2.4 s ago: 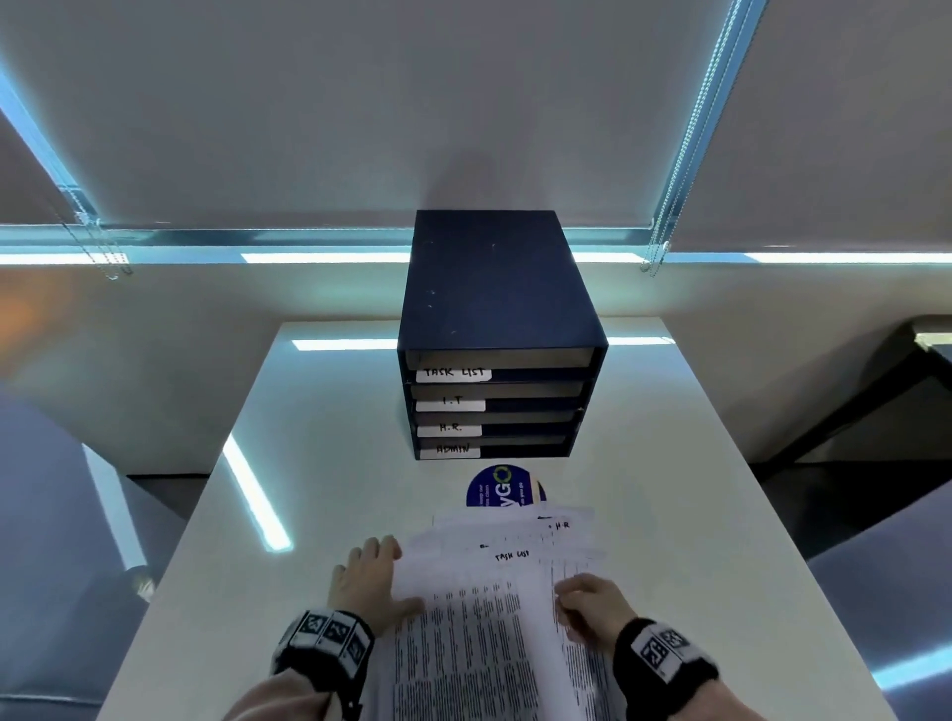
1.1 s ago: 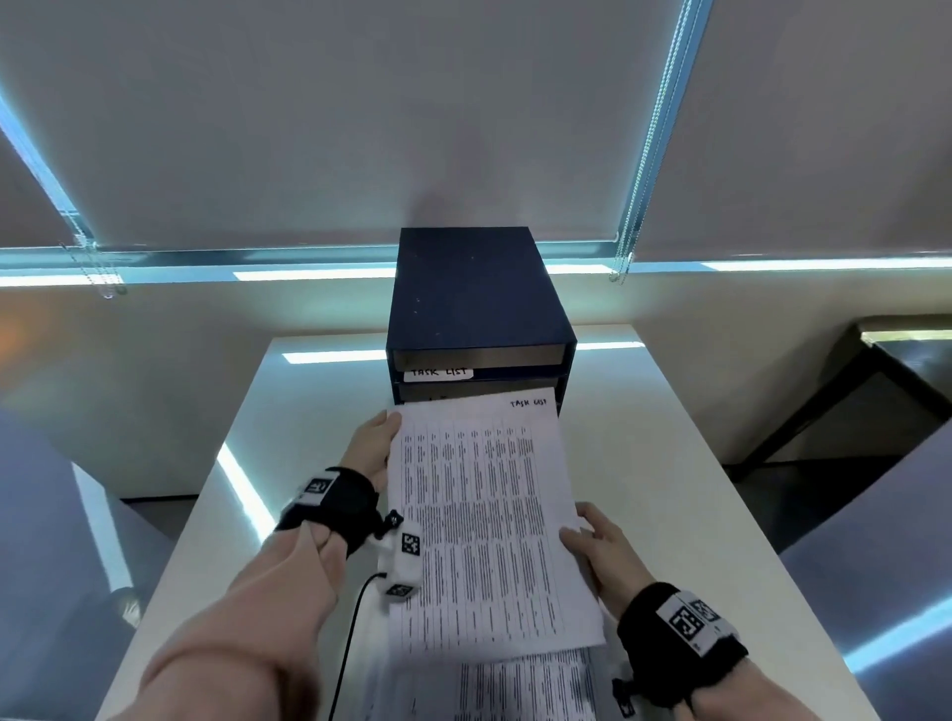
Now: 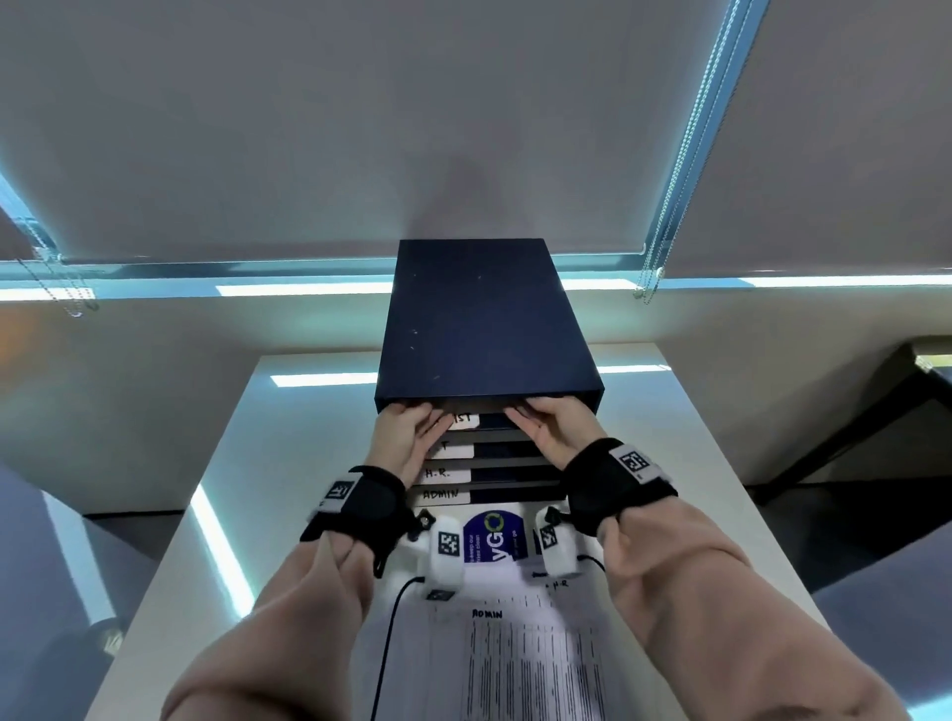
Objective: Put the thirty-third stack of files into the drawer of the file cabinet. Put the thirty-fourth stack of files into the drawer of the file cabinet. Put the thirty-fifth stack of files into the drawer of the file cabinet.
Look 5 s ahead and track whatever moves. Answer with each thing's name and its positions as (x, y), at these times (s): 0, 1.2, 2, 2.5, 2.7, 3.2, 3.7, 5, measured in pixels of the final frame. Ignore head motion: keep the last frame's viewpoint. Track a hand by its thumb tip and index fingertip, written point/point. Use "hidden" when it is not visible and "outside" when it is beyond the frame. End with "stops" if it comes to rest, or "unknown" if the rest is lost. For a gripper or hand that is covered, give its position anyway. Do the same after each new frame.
printed sheet marked Admin: (528, 666) (500, 664) (492, 658) (515, 584) (504, 548) (486, 505) hidden hidden
printed sheet marked H.R.: hidden outside outside outside outside outside outside (507, 663)
left hand: (433, 406)/(436, 390) (419, 526)/(438, 518) (399, 503)/(414, 501) (432, 600)/(437, 603) (460, 594)/(439, 590) (441, 523)/(448, 525) (455, 511)/(449, 526) (413, 514)/(444, 521)
right hand: (524, 403)/(521, 381) (562, 661)/(571, 625) (561, 699)/(583, 635) (581, 592)/(573, 570) (556, 543)/(561, 517) (537, 513)/(552, 505) (542, 517)/(526, 516) (567, 599)/(557, 576)

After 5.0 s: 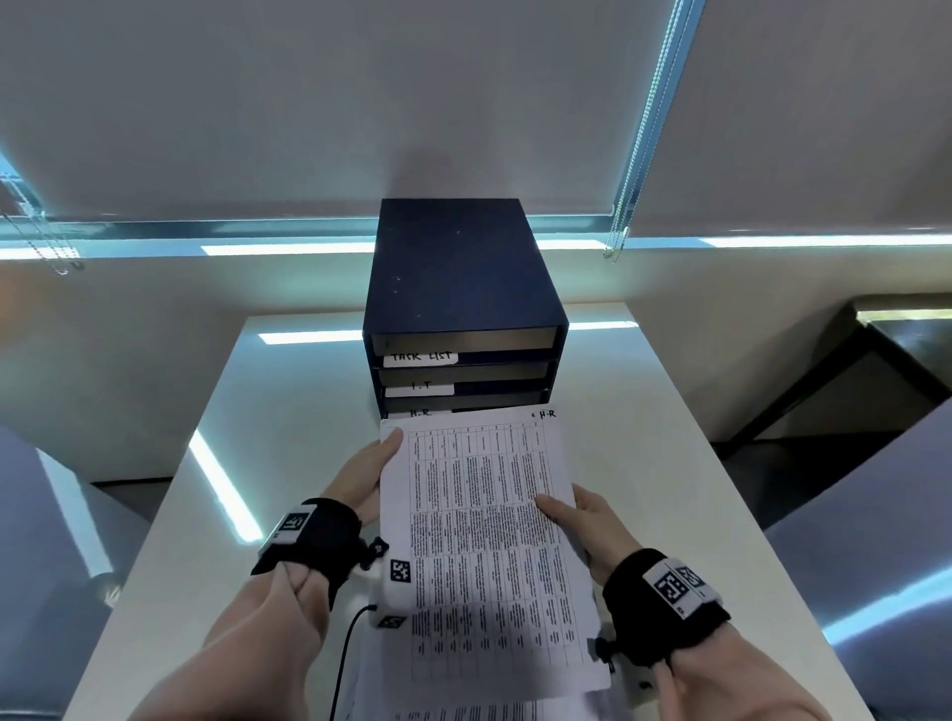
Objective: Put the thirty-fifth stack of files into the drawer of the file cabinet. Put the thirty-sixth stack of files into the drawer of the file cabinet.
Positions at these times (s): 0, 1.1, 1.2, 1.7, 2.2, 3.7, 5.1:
printed sheet marked H.R.: (483, 550) (464, 450) (463, 446) hidden hidden hidden hidden
printed sheet marked I.T.: (498, 711) (498, 711) (498, 711) (498, 711) (484, 625) (475, 476) hidden
printed sheet marked Task List: (505, 508) (505, 508) (505, 508) (505, 508) (505, 508) (505, 508) (480, 580)
left hand: (400, 435)/(428, 442) (410, 468)/(421, 481) (410, 459)/(421, 470) (427, 418)/(429, 419) (443, 534)/(437, 534) (419, 439)/(428, 446) (440, 473)/(438, 469)
right hand: (535, 501)/(527, 485) (512, 455)/(521, 445) (522, 460)/(532, 456) (499, 422)/(488, 414) (563, 564)/(560, 538) (526, 468)/(536, 453) (543, 535)/(553, 508)

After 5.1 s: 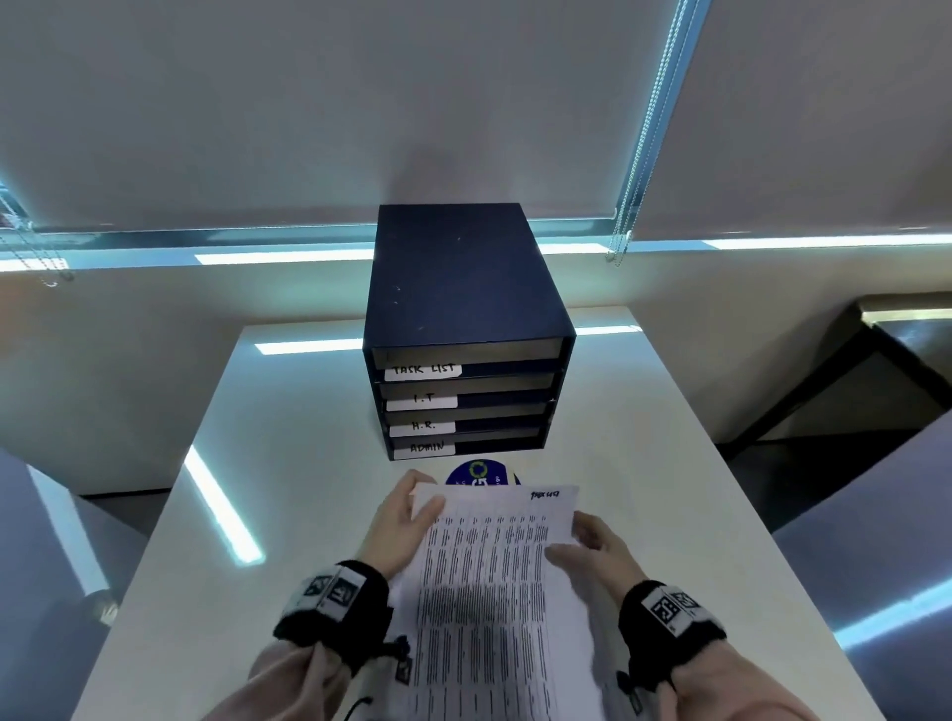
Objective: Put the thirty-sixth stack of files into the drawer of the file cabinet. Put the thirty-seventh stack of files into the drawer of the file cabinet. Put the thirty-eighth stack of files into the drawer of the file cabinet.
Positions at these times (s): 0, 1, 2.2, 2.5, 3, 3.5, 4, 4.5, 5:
printed sheet marked Task List: (488, 602) (484, 456) hidden hidden hidden hidden hidden hidden hidden
printed sheet marked Admin: hidden (490, 626) (490, 651) (498, 666) (497, 595) (487, 573) (474, 489) (465, 530) (469, 471)
left hand: (446, 493)/(443, 487) (410, 394)/(432, 402) (428, 574)/(420, 546) (454, 565)/(445, 564) (395, 455)/(422, 461) (400, 464)/(415, 475) (419, 505)/(430, 521) (416, 525)/(425, 531) (422, 492)/(422, 505)
right hand: (553, 554)/(562, 524) (554, 457)/(540, 434) (556, 594)/(553, 585) (553, 585)/(574, 546) (549, 585)/(544, 575) (551, 575)/(551, 556) (542, 492)/(536, 493) (536, 554)/(522, 555) (517, 463)/(524, 464)

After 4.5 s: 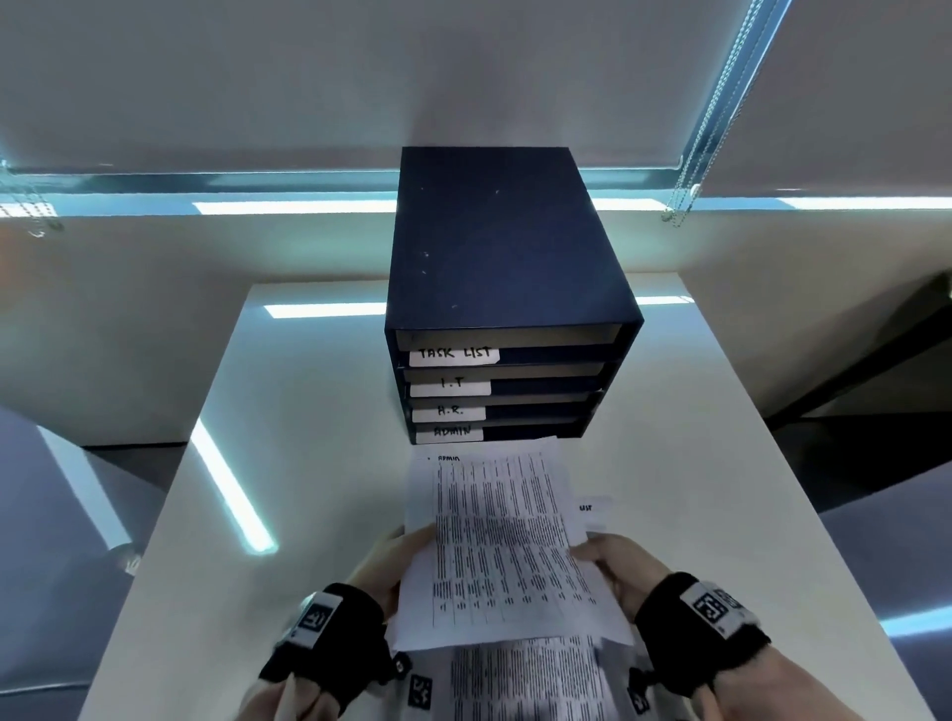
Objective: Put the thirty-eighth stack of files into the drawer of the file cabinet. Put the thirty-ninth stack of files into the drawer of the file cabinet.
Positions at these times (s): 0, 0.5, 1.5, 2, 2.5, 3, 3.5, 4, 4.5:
printed sheet marked Admin: (500, 543) (505, 473) hidden hidden hidden hidden hidden hidden hidden
printed sheet marked H.R.: (524, 681) (524, 681) (543, 683) outside outside (575, 709) (523, 487) hidden hidden
left hand: (443, 527)/(452, 531) (448, 485)/(448, 498) (460, 587)/(455, 532) (487, 535)/(484, 514) (435, 447)/(464, 444) (440, 511)/(452, 507) (441, 476)/(441, 477) (455, 414)/(449, 398) (468, 510)/(464, 494)
right hand: (574, 560)/(557, 558) (556, 458)/(562, 457) (610, 577)/(592, 565) (588, 593)/(602, 561) (605, 602)/(599, 575) (601, 609)/(605, 570) (568, 446)/(579, 424) (539, 421)/(537, 400) (552, 479)/(537, 482)

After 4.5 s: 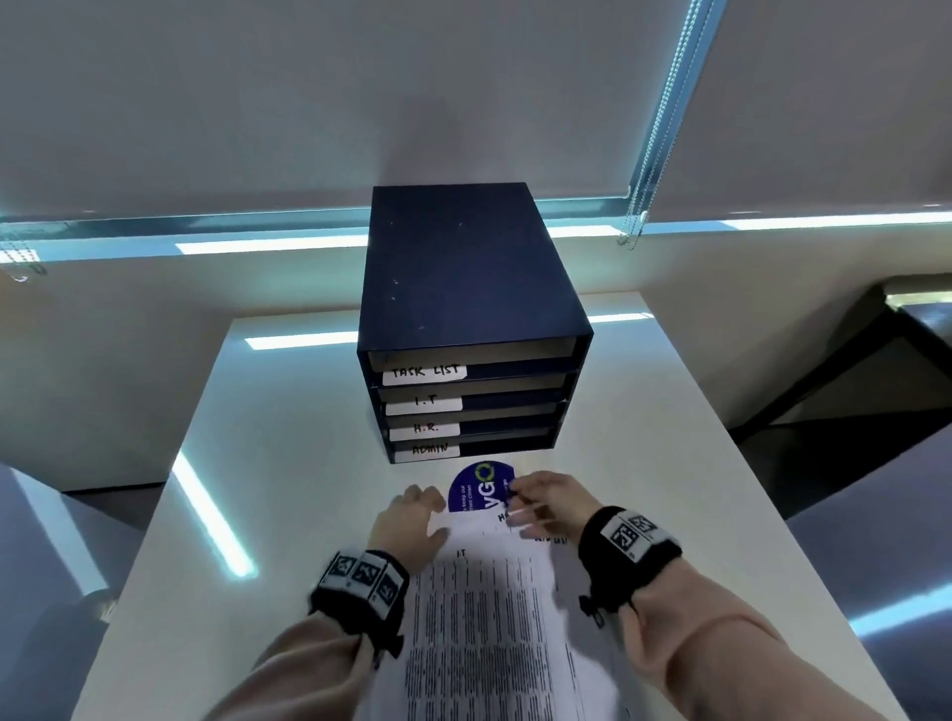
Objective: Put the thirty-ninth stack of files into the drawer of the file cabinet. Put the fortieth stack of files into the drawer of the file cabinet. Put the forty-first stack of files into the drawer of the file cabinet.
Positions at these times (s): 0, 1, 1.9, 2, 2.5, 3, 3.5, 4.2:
printed sheet marked I.T.: (476, 636) (499, 630) (502, 546) (501, 510) (473, 426) hidden hidden hidden
printed sheet marked Task List: (550, 541) (550, 541) (550, 541) (550, 541) (550, 541) (550, 541) (522, 678) (504, 615)
left hand: (445, 524)/(441, 510) (415, 509)/(432, 508) (409, 451)/(422, 457) (410, 469)/(425, 475) (412, 447)/(420, 442) (434, 447)/(441, 442) (442, 587)/(452, 571) (400, 468)/(429, 463)
right hand: (523, 489)/(510, 492) (547, 629)/(549, 604) (569, 559)/(586, 520) (569, 521)/(580, 491) (538, 446)/(559, 449) (510, 428)/(496, 422) (594, 619)/(588, 592) (584, 610)/(566, 585)

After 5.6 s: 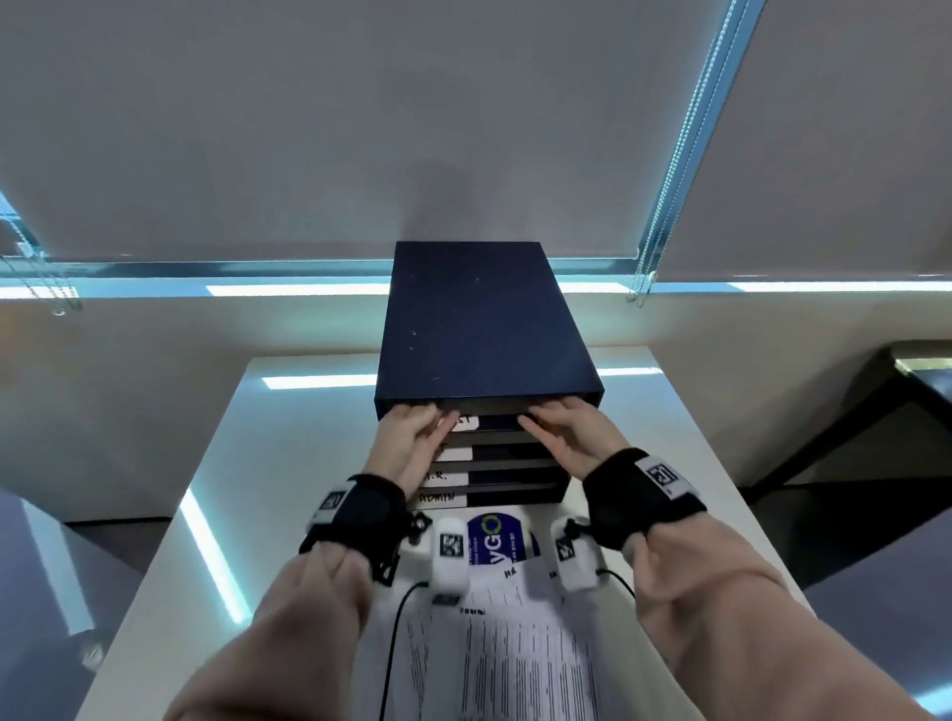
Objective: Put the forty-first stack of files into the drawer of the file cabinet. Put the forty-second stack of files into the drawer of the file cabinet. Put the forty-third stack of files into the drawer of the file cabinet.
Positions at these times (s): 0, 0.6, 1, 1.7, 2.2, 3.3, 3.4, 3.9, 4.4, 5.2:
printed sheet marked Admin: (521, 663) outside outside outside (511, 664) hidden hidden hidden hidden hidden
printed sheet marked H.R.: (498, 581) (498, 581) (498, 581) (498, 581) (498, 581) (498, 581) (498, 581) (497, 701) (501, 637) (502, 612)
left hand: (437, 414)/(442, 401) (455, 629)/(436, 609) (487, 604)/(487, 601) (406, 539)/(427, 529) (419, 620)/(442, 627) (438, 492)/(434, 493) (447, 511)/(453, 499) (412, 651)/(415, 621) (401, 525)/(405, 509) (432, 554)/(410, 550)
right hand: (538, 416)/(535, 395) (592, 667)/(592, 646) (591, 655)/(605, 626) (590, 708)/(570, 683) (561, 622)/(582, 603) (522, 503)/(517, 487) (521, 507)/(513, 493) (585, 667)/(581, 640) (579, 720)/(562, 678) (589, 671)/(569, 642)

